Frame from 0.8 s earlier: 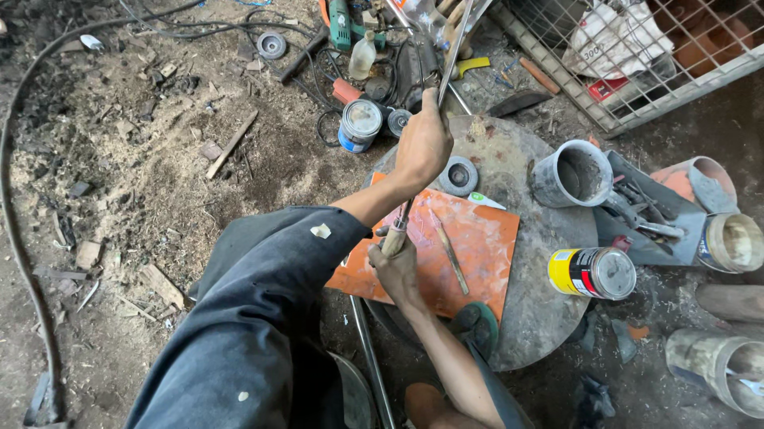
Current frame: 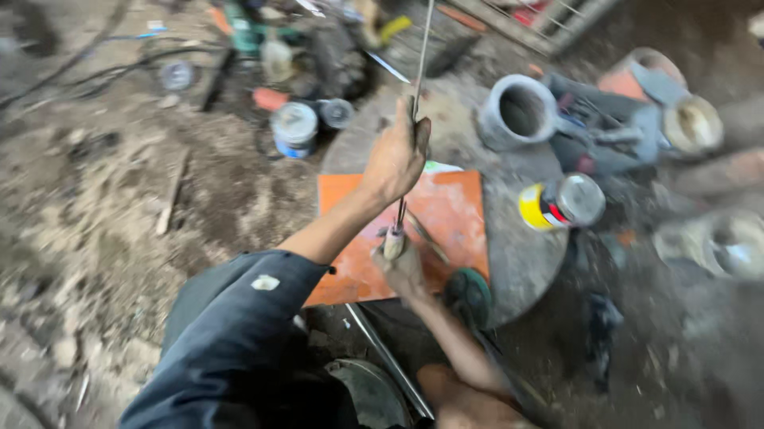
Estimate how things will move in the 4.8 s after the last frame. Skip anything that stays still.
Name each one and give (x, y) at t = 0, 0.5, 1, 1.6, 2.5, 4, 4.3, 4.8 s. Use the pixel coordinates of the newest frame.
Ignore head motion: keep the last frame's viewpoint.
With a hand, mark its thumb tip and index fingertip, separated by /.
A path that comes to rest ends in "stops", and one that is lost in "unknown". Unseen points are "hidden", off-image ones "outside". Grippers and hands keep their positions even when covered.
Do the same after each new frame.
machete with wooden handle: (408, 155) (480, 157) (484, 151) (479, 153) (437, 96) (357, 108) (329, 107) (304, 110)
left hand: (429, 129)/(413, 102) (496, 138)/(501, 96) (498, 144)/(502, 89) (492, 145)/(495, 92) outside (324, 35)/(355, 37) (283, 19)/(314, 34) (270, 20)/(286, 41)
right hand: (373, 254)/(377, 239) (422, 220)/(428, 210) (419, 212)/(425, 213) (420, 216)/(425, 213) (411, 188)/(407, 167) (362, 211)/(370, 177) (373, 190)/(332, 203) (359, 193)/(315, 214)

